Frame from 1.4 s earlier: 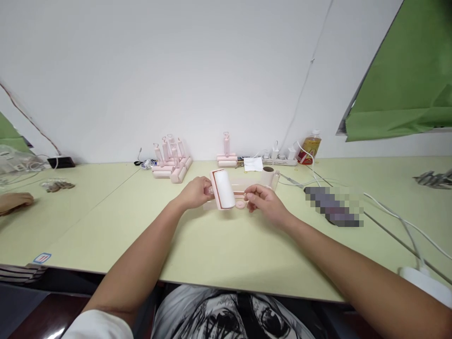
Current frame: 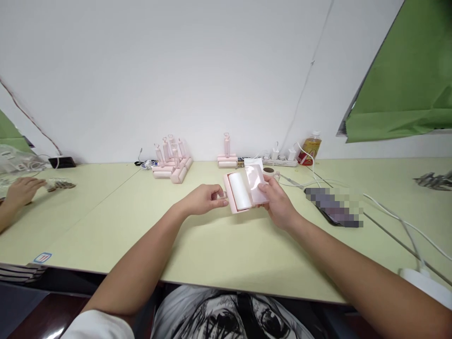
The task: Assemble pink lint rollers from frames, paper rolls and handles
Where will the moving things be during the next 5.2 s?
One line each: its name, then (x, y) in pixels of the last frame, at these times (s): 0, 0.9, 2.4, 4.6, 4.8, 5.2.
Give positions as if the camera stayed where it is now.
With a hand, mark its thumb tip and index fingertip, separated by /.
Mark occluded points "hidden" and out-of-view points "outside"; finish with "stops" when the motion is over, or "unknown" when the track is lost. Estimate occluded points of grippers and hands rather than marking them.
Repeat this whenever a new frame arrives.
pink lint roller: (237, 191) (238, 194) (239, 188) (163, 178) stops
translucent roller cover: (256, 182) (245, 191) (245, 185) (164, 181) stops
left hand: (228, 203)/(220, 201) (229, 203)/(223, 204) (230, 198)/(226, 198) (161, 163)/(154, 164) (155, 163)/(147, 161) (224, 182)/(226, 181)
right hand: (259, 184)/(256, 177) (251, 190)/(251, 182) (260, 188)/(263, 178) (241, 206)/(238, 207) (261, 185)/(257, 183) (268, 183)/(268, 169)

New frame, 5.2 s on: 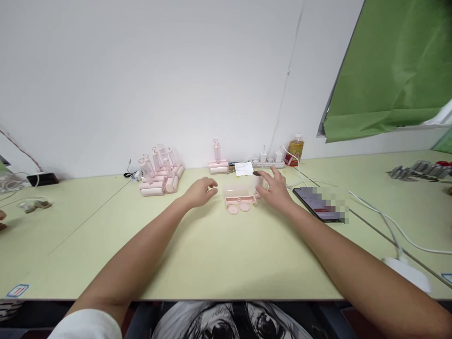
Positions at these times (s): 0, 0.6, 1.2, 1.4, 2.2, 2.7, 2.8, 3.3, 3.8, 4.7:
white paper roll: (256, 179) (253, 182) (218, 209) (218, 212) (217, 212) (220, 217) (218, 219) (223, 218) stops
pink round end cap: (244, 207) (244, 207) hidden hidden (243, 217) (245, 216) (245, 218) (241, 200) (234, 203) hidden
left hand: (216, 188)/(217, 187) (255, 178)/(254, 177) (221, 199)/(214, 196) (221, 201)/(216, 198) (225, 208)/(217, 189) (233, 223)/(230, 210) (232, 224)/(231, 211) (236, 225)/(237, 209) (241, 218)/(241, 205) (239, 219)/(239, 207)
right hand: (258, 186)/(257, 173) (265, 179)/(268, 166) (245, 213)/(244, 215) (246, 215)/(244, 219) (246, 219)/(243, 221) (246, 219)/(243, 215) (246, 221)/(243, 219) (237, 201)/(230, 196) (236, 206)/(227, 191) (236, 212)/(226, 191)

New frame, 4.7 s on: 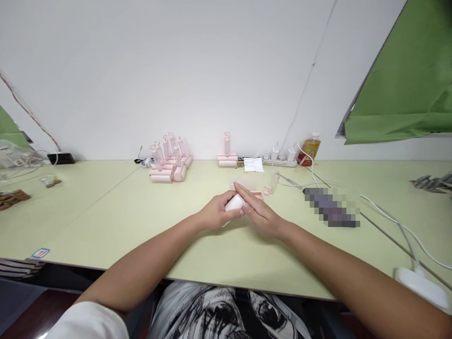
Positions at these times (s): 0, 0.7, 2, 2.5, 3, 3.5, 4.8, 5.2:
white paper roll: (234, 205) (220, 192) (221, 192) (224, 193) (234, 197) (236, 198) stops
pink round end cap: (239, 203) (239, 203) (249, 216) (249, 210) (249, 207) (250, 202) (249, 195) (247, 196)
left hand: (246, 212)/(246, 201) (228, 186)/(223, 175) (214, 176)/(216, 186) (218, 180)/(216, 185) (227, 186)/(224, 187) (231, 191)/(231, 190) (235, 209)/(233, 199) (241, 213)/(238, 203)
right hand: (243, 205)/(235, 184) (245, 200)/(239, 185) (250, 221)/(249, 218) (249, 215)/(248, 214) (245, 194)/(238, 194) (253, 185)/(236, 192) (248, 200)/(246, 177) (247, 203)/(243, 179)

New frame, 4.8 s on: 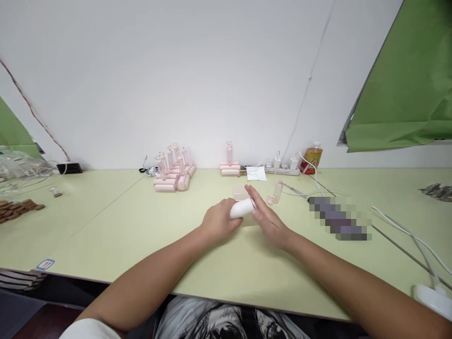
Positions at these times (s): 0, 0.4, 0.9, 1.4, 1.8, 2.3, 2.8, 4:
white paper roll: (241, 209) (241, 211) (241, 214) (244, 217) (245, 220) (243, 212) (242, 205) (222, 195)
pink roller frame: (255, 206) (255, 206) (255, 206) (255, 206) (255, 206) (255, 206) (255, 206) (239, 229)
left hand: (239, 219)/(237, 208) (245, 223)/(242, 213) (246, 225)/(246, 212) (248, 228)/(248, 213) (252, 230)/(247, 218) (250, 224)/(244, 213) (250, 216)/(239, 211) (224, 188)/(224, 201)
right hand: (252, 210)/(249, 186) (251, 213)/(246, 189) (253, 213)/(243, 197) (254, 210)/(243, 204) (255, 213)/(247, 210) (256, 214)/(264, 184) (253, 212)/(251, 185) (257, 225)/(250, 223)

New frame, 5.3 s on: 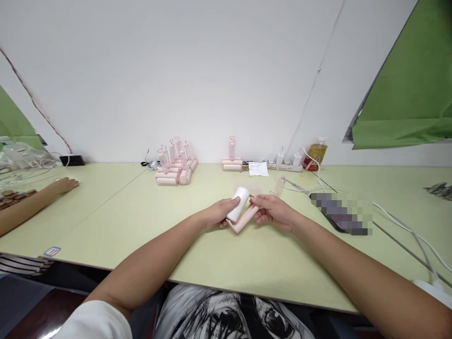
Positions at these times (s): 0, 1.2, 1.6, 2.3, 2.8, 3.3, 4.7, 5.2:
white paper roll: (237, 204) (242, 213) (240, 213) (238, 210) (238, 210) (236, 208) (234, 202) (232, 204)
pink roller frame: (245, 218) (248, 222) (242, 221) (241, 218) (240, 219) (238, 217) (237, 211) (233, 211)
left hand: (240, 196)/(239, 212) (246, 224)/(238, 217) (250, 222)/(239, 215) (249, 219)/(236, 213) (248, 221)/(235, 213) (246, 217)/(233, 210) (234, 208)/(228, 202) (236, 199)/(233, 188)
right hand: (249, 199)/(252, 204) (250, 208)/(250, 214) (245, 218)/(249, 218) (243, 213)/(249, 214) (242, 215)/(249, 214) (242, 210)/(246, 212) (276, 184)/(282, 179) (272, 182)/(273, 184)

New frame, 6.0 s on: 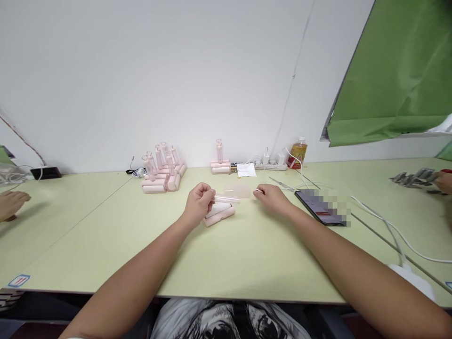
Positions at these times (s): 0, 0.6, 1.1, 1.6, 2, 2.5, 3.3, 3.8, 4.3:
translucent pink handle: (225, 200) (230, 202) (237, 211) (235, 209) (236, 211) (231, 204) (233, 206) (232, 205) (237, 199)
left hand: (214, 191)/(211, 195) (220, 192)/(214, 197) (237, 217)/(229, 217) (236, 215)/(229, 214) (236, 217)/(228, 215) (233, 208)/(229, 197) (233, 209)/(231, 200) (229, 206)/(226, 205) (224, 216)/(221, 197)
right hand: (253, 193)/(257, 199) (242, 199)/(246, 210) (242, 197)/(250, 216) (242, 196)/(252, 217) (241, 198)/(252, 217) (243, 191)/(252, 213) (237, 221)/(238, 220) (236, 218)/(241, 219) (237, 208)/(236, 204)

